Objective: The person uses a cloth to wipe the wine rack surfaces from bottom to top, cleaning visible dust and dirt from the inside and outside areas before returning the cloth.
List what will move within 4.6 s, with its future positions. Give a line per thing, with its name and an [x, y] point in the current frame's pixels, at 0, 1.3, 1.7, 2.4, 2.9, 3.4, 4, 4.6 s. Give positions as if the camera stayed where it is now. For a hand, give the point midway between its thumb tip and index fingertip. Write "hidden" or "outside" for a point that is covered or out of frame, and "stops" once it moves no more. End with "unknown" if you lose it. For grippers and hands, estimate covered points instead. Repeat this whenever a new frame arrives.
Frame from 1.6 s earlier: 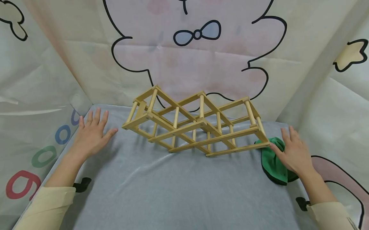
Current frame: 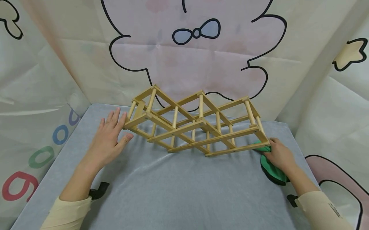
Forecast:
green cloth with black trim: [273, 164] [287, 161] [283, 160] [257, 165] [233, 168] [223, 165] [219, 166] [220, 167]
right hand: [268, 147] [290, 147] [287, 147] [259, 158] [229, 162] [215, 162] [207, 171] [207, 170]

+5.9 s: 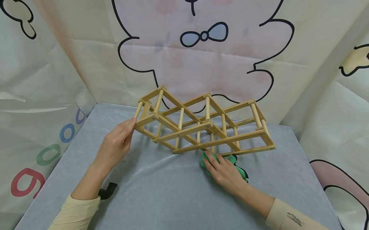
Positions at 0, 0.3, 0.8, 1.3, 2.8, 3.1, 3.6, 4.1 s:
green cloth with black trim: [222, 166] [219, 164] [211, 162] [201, 162] [188, 159] [179, 155] [178, 153] [187, 150]
right hand: [210, 163] [207, 160] [199, 157] [184, 157] [167, 157] [159, 154] [159, 149] [174, 144]

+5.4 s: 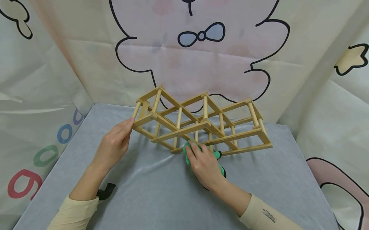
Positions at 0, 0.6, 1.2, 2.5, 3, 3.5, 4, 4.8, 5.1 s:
green cloth with black trim: [202, 160] [211, 166] [221, 162] [239, 165] [241, 169] [245, 174] [252, 175] [273, 168] [276, 167]
right hand: [191, 150] [199, 157] [211, 153] [231, 156] [235, 159] [240, 163] [248, 164] [274, 154] [280, 152]

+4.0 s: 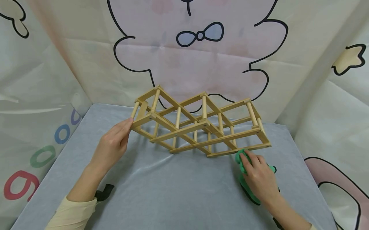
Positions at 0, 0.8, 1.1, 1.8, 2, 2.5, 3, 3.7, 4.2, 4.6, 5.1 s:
green cloth with black trim: [251, 175] [272, 168] [275, 166] [265, 159] [262, 157] [257, 156] [239, 158] [227, 161] [219, 158] [213, 153] [207, 149]
right hand: [247, 164] [272, 153] [278, 151] [270, 144] [267, 143] [262, 142] [239, 146] [224, 149] [216, 145] [210, 140] [204, 137]

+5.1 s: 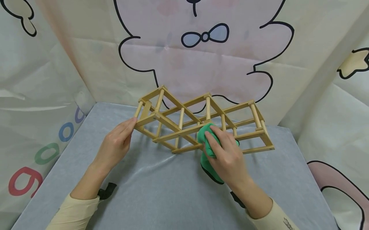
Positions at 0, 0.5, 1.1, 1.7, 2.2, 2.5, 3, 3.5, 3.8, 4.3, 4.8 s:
green cloth with black trim: [210, 150] [199, 151] [186, 156] [175, 153] [167, 146] [164, 143] [169, 147] [176, 154] [180, 156] [186, 153] [199, 150]
right hand: [208, 138] [195, 140] [180, 145] [169, 140] [159, 132] [158, 131] [162, 134] [171, 140] [174, 142] [181, 140] [198, 137]

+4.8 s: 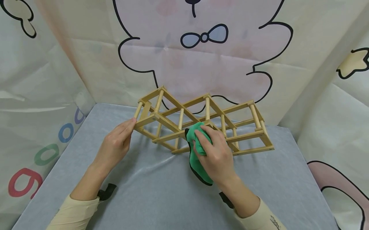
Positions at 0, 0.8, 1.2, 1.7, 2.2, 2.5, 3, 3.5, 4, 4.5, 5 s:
green cloth with black trim: [199, 151] [209, 155] [215, 158] [217, 163] [227, 163] [238, 161] [256, 158] [285, 150] [291, 131] [277, 125] [269, 123]
right hand: [198, 137] [208, 140] [213, 143] [218, 148] [227, 148] [239, 146] [261, 143] [292, 132] [294, 116] [275, 114] [266, 117]

